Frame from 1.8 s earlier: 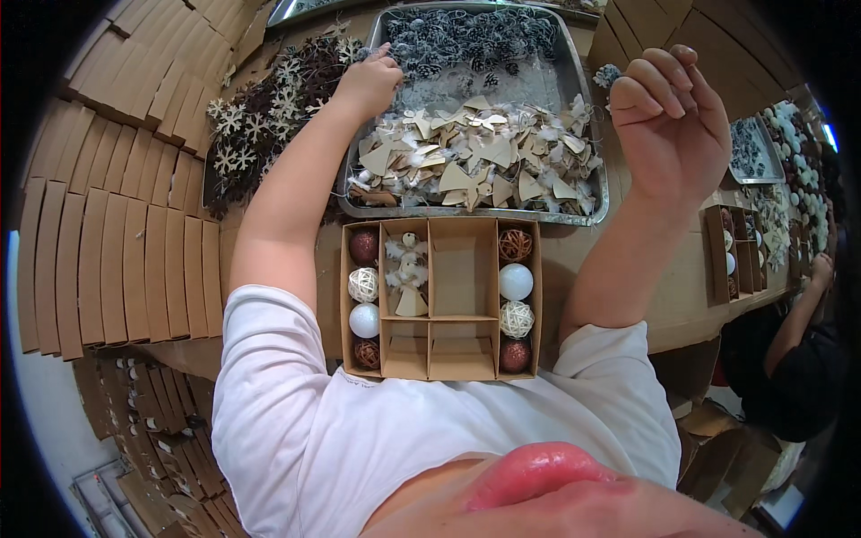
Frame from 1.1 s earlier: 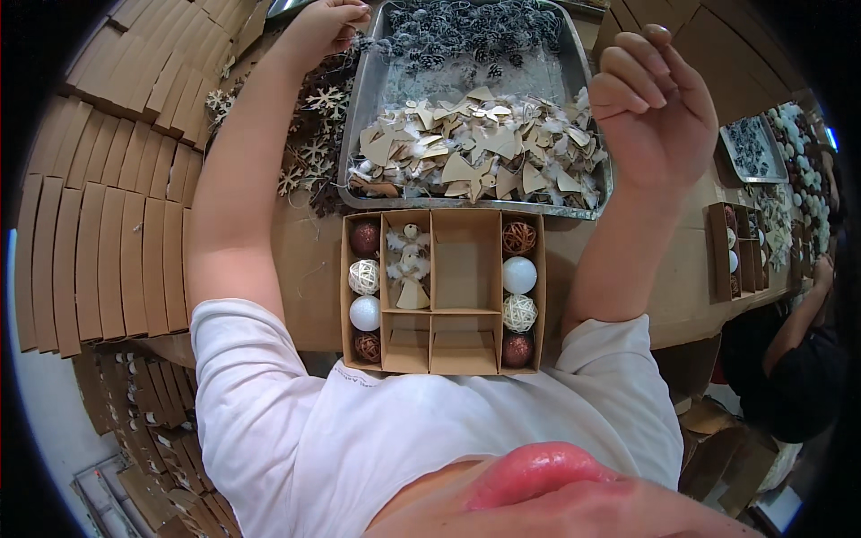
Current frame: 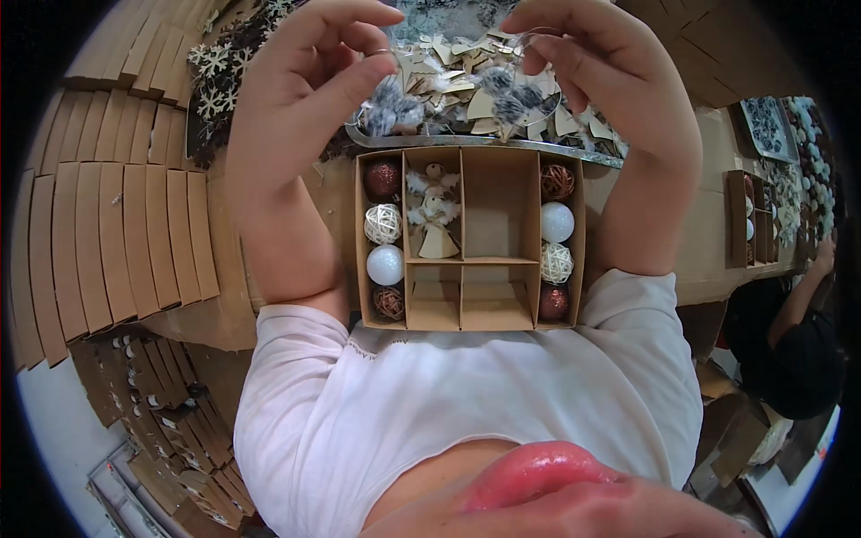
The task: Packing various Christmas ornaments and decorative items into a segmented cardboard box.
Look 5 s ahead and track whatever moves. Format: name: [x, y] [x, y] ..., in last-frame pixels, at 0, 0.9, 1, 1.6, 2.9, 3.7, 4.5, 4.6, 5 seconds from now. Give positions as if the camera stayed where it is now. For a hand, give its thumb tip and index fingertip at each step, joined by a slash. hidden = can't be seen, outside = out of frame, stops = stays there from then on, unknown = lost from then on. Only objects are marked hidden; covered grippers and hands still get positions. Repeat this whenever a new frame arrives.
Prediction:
bunch of frosted pinecones: [511, 97] [453, 124] [454, 123] [460, 76] [398, 86] [482, 150] [404, 134] [404, 150] [420, 227]
left hand: [370, 64]/[381, 15] [447, 66]/[448, 41] [449, 65]/[449, 40] [485, 97]/[487, 58] [420, 73]/[418, 51] [488, 134]/[498, 119] [427, 120]/[441, 97] [426, 130]/[450, 104] [406, 224]/[406, 211]
right hand: [533, 44]/[509, 28] [446, 86]/[420, 24] [446, 89]/[418, 28] [512, 61]/outside [469, 93]/outside [509, 138]/outside [487, 183]/[471, 136] [487, 224]/[461, 161] [461, 145]/[483, 9]

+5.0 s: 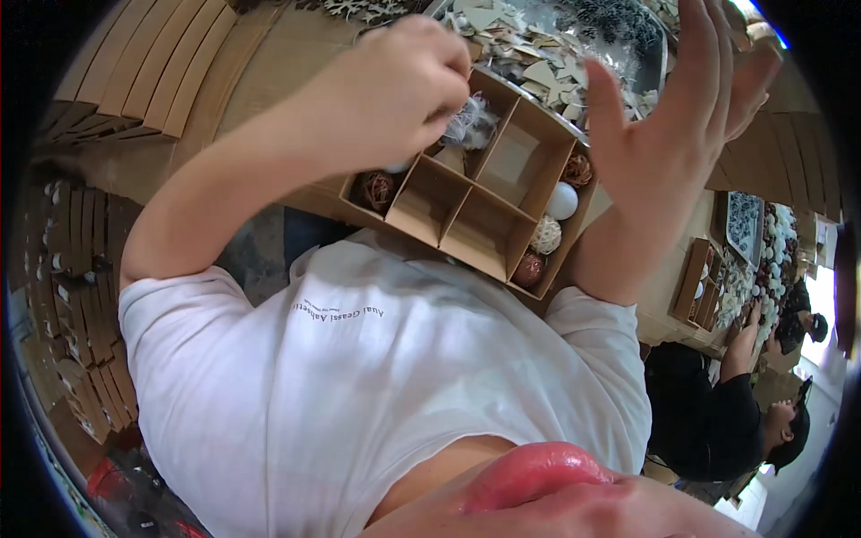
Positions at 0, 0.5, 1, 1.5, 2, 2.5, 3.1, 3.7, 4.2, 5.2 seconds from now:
bunch of frosted pinecones: [467, 121] [417, 118] [427, 122] [433, 115] [417, 105] [500, 110] [406, 114] [401, 105] [406, 107] [461, 43]
left hand: [449, 116]/[456, 105] [403, 97]/[428, 62] [379, 137]/[422, 110] [453, 78]/[477, 55] [373, 16]/[392, 8] [307, 118]/[351, 103] [377, 214]/[389, 195] [404, 202]/[399, 190] [385, 171]/[386, 161] outside
right hand: [577, 60]/[660, 5] [468, 155]/[473, 69] [491, 168]/[486, 139] [530, 121]/[503, 105] [469, 151]/[474, 108] [528, 82]/[535, 89] [566, 45]/[572, 52] [666, 18]/[642, 18] [669, 25]/[650, 21] outside

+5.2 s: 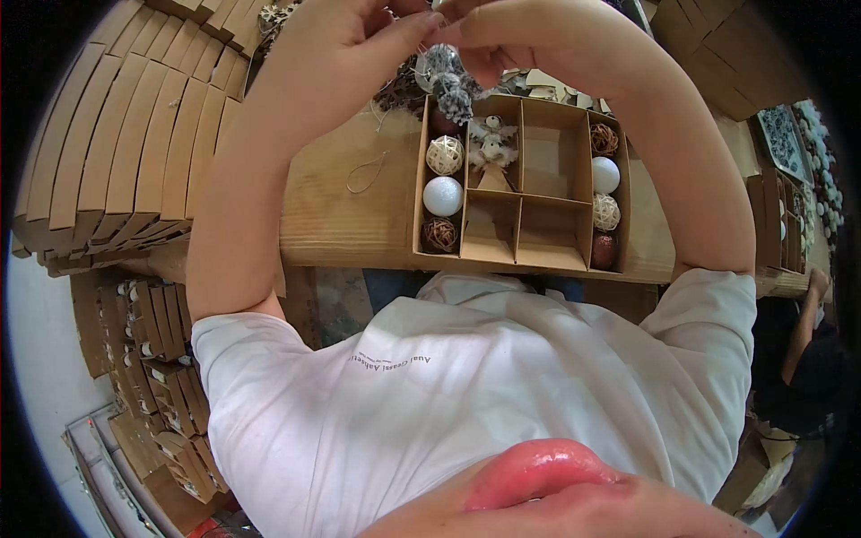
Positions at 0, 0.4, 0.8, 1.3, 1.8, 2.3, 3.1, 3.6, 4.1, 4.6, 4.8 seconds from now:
bunch of frosted pinecones: [447, 83] [457, 79] [465, 101] [443, 116] [492, 106] [461, 93] [482, 184] [490, 227] [502, 207] hidden hidden
left hand: [423, 23]/outside [420, 22]/[420, 1] [493, 87]/[493, 53] [473, 120]/[466, 109] [485, 126]/[491, 114] [468, 120]/[478, 109] [470, 185]/[472, 175] [502, 266]/[511, 232] [520, 258]/[520, 232] [526, 260]/[516, 232] [529, 265]/[522, 227]
right hand: [434, 29]/[409, 14] [441, 30]/[422, 17] [429, 38]/[413, 30] [507, 153]/[468, 66] [537, 190]/[523, 114] [535, 168]/[534, 128] [534, 185]/[529, 173] [522, 219]/[510, 195] [528, 217]/[513, 201] [526, 215]/[520, 198] [534, 209]/[528, 193]

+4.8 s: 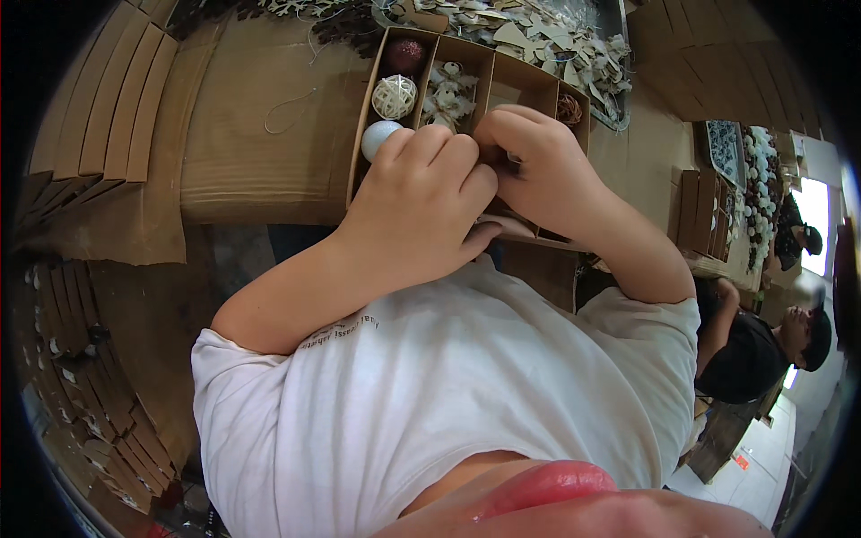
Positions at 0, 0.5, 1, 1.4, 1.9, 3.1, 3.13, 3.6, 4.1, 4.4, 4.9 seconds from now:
left hand: [473, 227]/[474, 186] [483, 231]/[499, 142] [499, 256]/[511, 110] [320, 22]/outside outside outside outside outside outside outside outside
right hand: [486, 168]/[485, 150] [537, 101]/[544, 95] [622, 141]/[616, 135] [621, 142]/[613, 141] [633, 129]/[624, 128] unknown

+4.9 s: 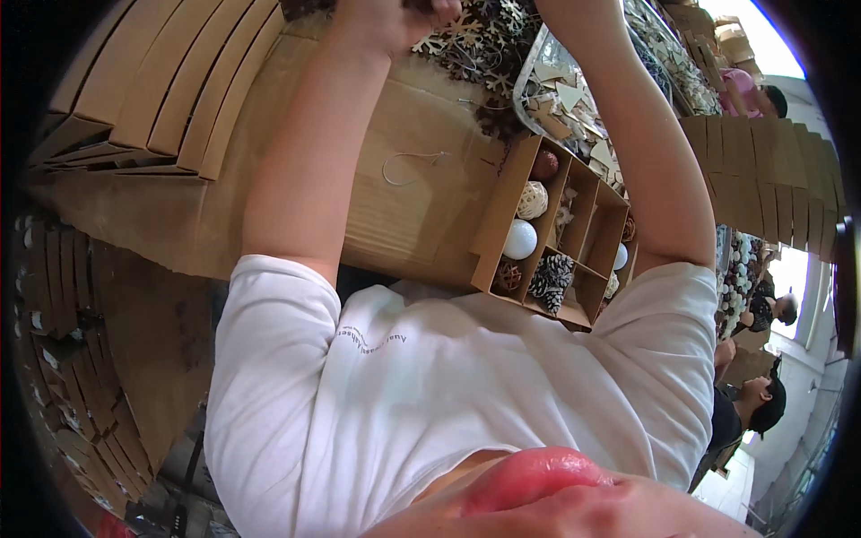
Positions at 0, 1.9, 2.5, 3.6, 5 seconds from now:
stack of dark brown snowflake ornaments: [422, 5] [495, 38] [492, 39] [407, 0] outside
left hand: outside outside/[515, 14] outside/[534, 14] outside outside
right hand: outside outside outside [455, 72]/[459, 57] [468, 56]/[462, 24]

